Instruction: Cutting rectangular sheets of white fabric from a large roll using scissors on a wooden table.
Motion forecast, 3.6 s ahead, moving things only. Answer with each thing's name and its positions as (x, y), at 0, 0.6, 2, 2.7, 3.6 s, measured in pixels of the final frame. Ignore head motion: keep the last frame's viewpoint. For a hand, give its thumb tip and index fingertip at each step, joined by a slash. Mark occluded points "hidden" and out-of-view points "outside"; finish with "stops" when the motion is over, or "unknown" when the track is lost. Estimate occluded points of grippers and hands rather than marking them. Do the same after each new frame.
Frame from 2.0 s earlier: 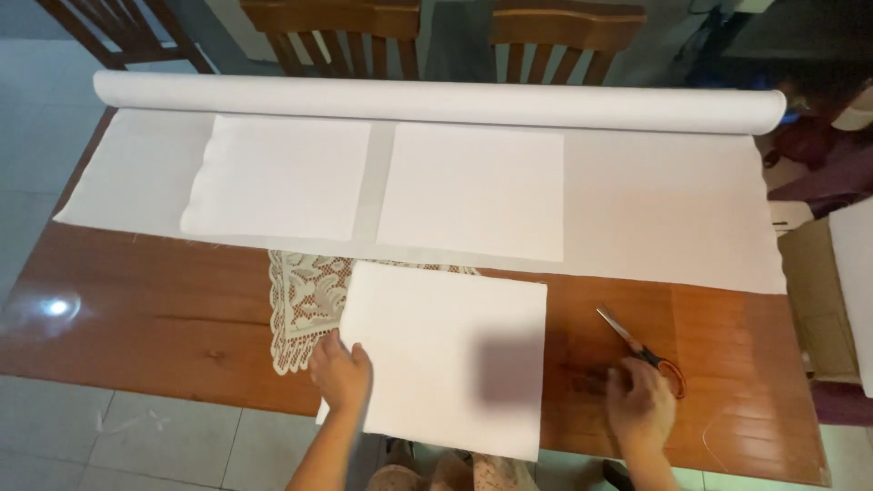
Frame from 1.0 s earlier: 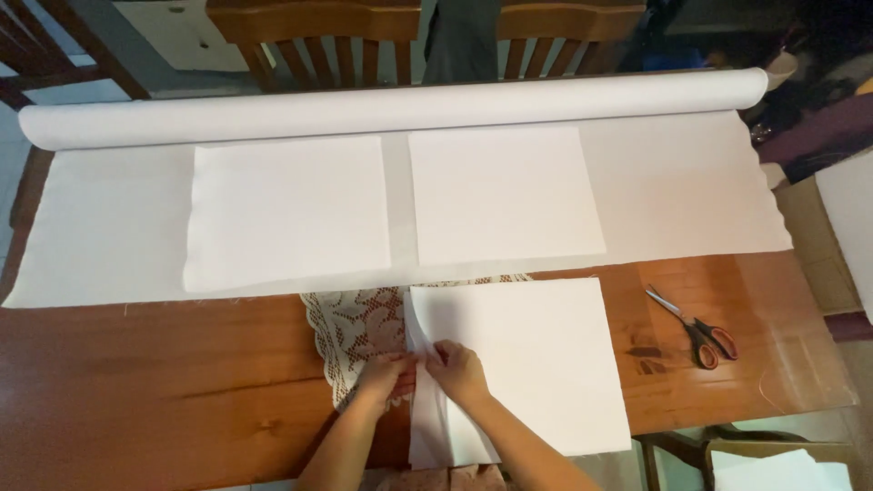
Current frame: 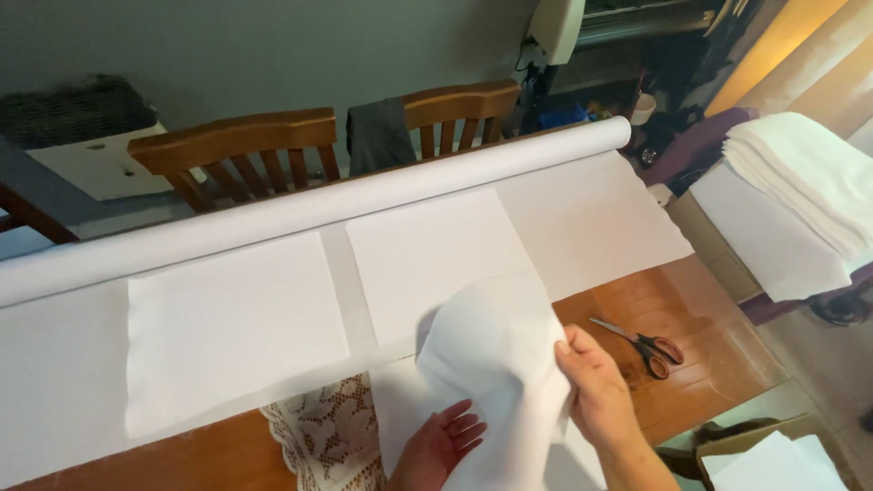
small white fabric sheet: (502, 375) (445, 318) (444, 266) stops
small white fabric sheet: (409, 416) (409, 416) (409, 416) (457, 382) (253, 334)
left hand: (438, 411)/(469, 404) (461, 347)/(484, 321) (370, 320)/(360, 324) (366, 419)/(349, 407) (138, 337)/(129, 329)
right hand: (556, 347)/(555, 358) (491, 273)/(478, 268) (520, 252)/(528, 247) (514, 361)/(511, 333) (317, 278)/(334, 268)

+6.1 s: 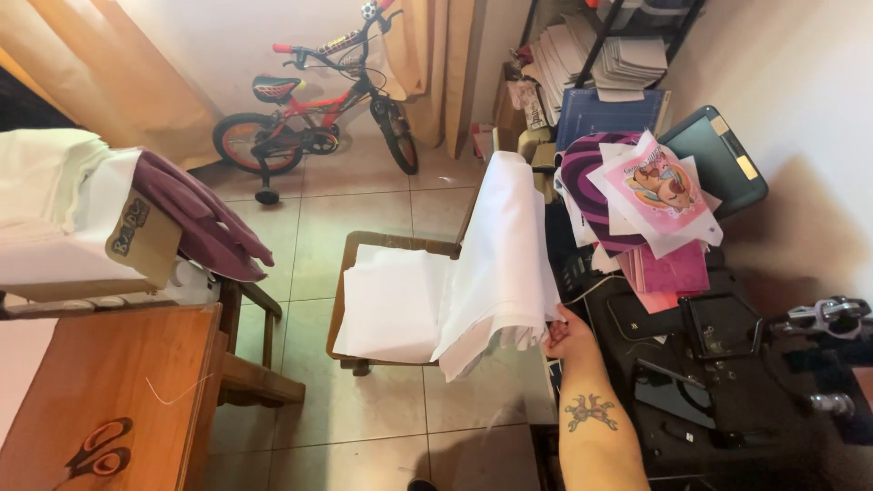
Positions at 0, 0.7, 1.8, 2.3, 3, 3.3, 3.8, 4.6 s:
long folded white fabric strip: (498, 266) (354, 208) outside outside outside outside outside outside
right hand: (556, 302)/(557, 320) (349, 206)/(355, 197) outside outside outside/(146, 490) (103, 483)/(135, 475) outside outside

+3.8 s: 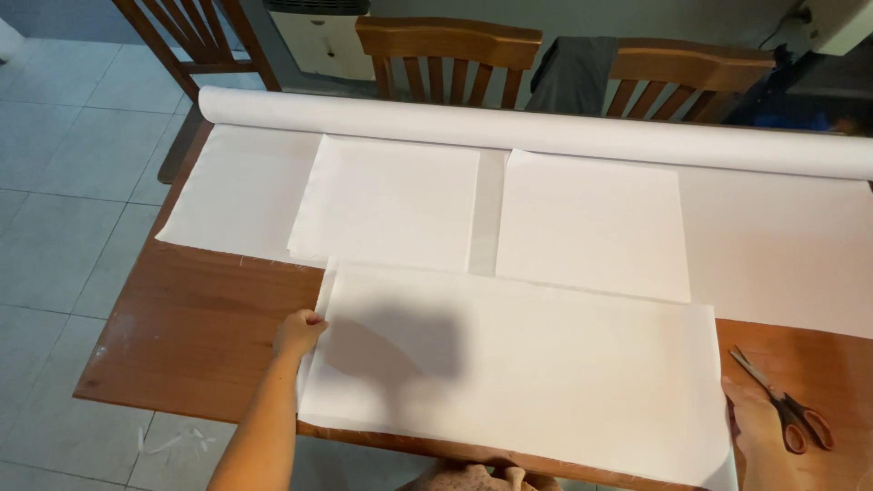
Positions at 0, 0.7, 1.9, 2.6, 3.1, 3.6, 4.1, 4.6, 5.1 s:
black and orange scissors: (787, 405) (787, 405) (787, 405) (777, 401) outside outside outside outside outside
long folded white fabric strip: (516, 371) (508, 367) (484, 349) (484, 349) (484, 349) (484, 349) (490, 355) (493, 370) (492, 374)
left hand: (323, 322)/(322, 325) (310, 308)/(311, 315) (387, 331)/(373, 300) (540, 390)/(545, 382) (703, 431)/(689, 394) (720, 427)/(710, 389) (714, 433)/(709, 395) (721, 452)/(718, 412) (722, 461)/(722, 421)
right hand: (724, 379)/(724, 384) (710, 377)/(717, 394) (586, 356)/(600, 332) (785, 426)/(797, 416) outside outside outside outside outside

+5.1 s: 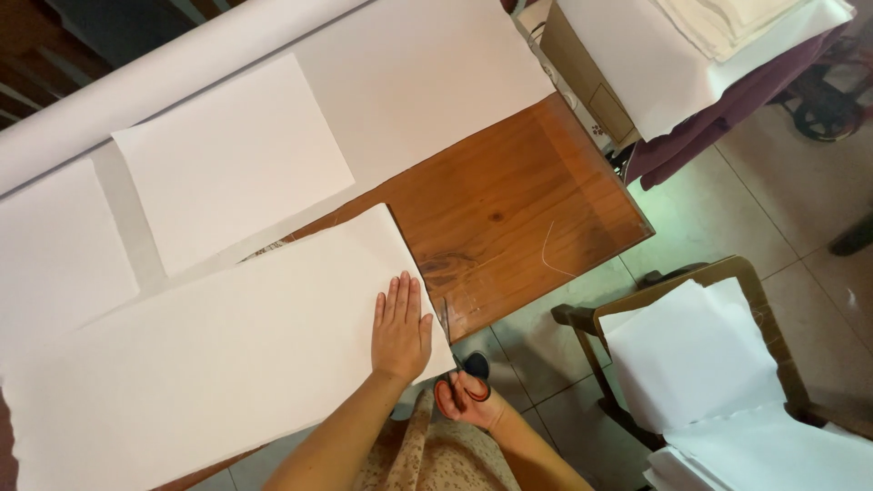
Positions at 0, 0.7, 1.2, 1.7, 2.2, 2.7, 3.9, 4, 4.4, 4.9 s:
black and orange scissors: (457, 374) (462, 363) (462, 375) (464, 373) (463, 363) (461, 356) (457, 340) (456, 342) (461, 328) (503, 234)
long folded white fabric strip: (229, 366) (237, 371) (232, 378) (235, 382) (234, 383) (238, 379) (230, 388) (229, 388) (234, 390) (239, 369)
left hand: (427, 314)/(414, 280) (417, 294)/(405, 261) (427, 310)/(416, 275) (425, 294)/(417, 267) (425, 296)/(415, 261) (433, 305)/(425, 268) (437, 339)/(436, 301) (437, 342)/(437, 304) (436, 353)/(439, 314) (445, 305)/(443, 270)
right hand: (459, 372)/(450, 407) (462, 366)/(448, 395) (464, 375)/(449, 404) (463, 373)/(447, 398) (463, 369)/(454, 391) (469, 360)/(451, 391) (460, 346)/(458, 381) (459, 346)/(454, 382) (473, 334)/(454, 371) (508, 264)/(523, 251)

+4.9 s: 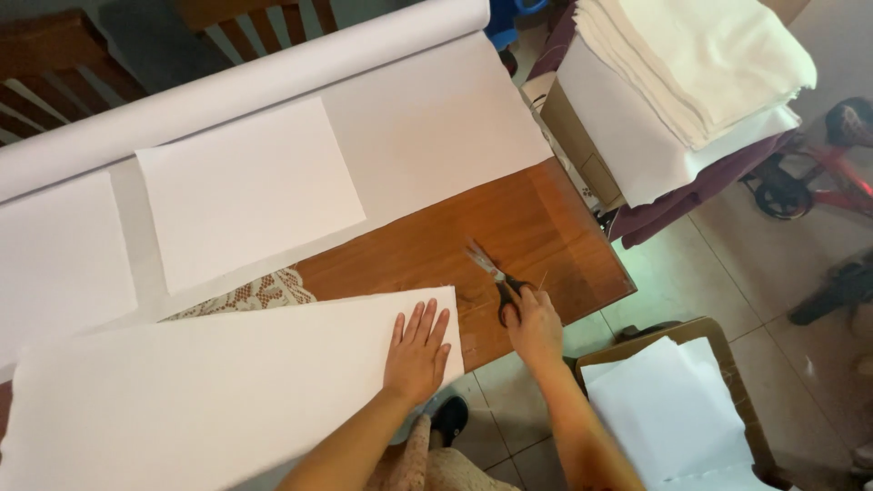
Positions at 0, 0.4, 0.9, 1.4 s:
black and orange scissors: (503, 282) (515, 251) stops
long folded white fabric strip: (232, 398) (265, 381) (284, 379) (229, 387)
left hand: (448, 346)/(447, 313) (448, 274)/(437, 247) (300, 402)/(275, 372) (254, 375)/(266, 359)
right hand: (508, 311)/(521, 300) (520, 270)/(532, 257) (491, 353)/(506, 378) (273, 346)/(287, 322)

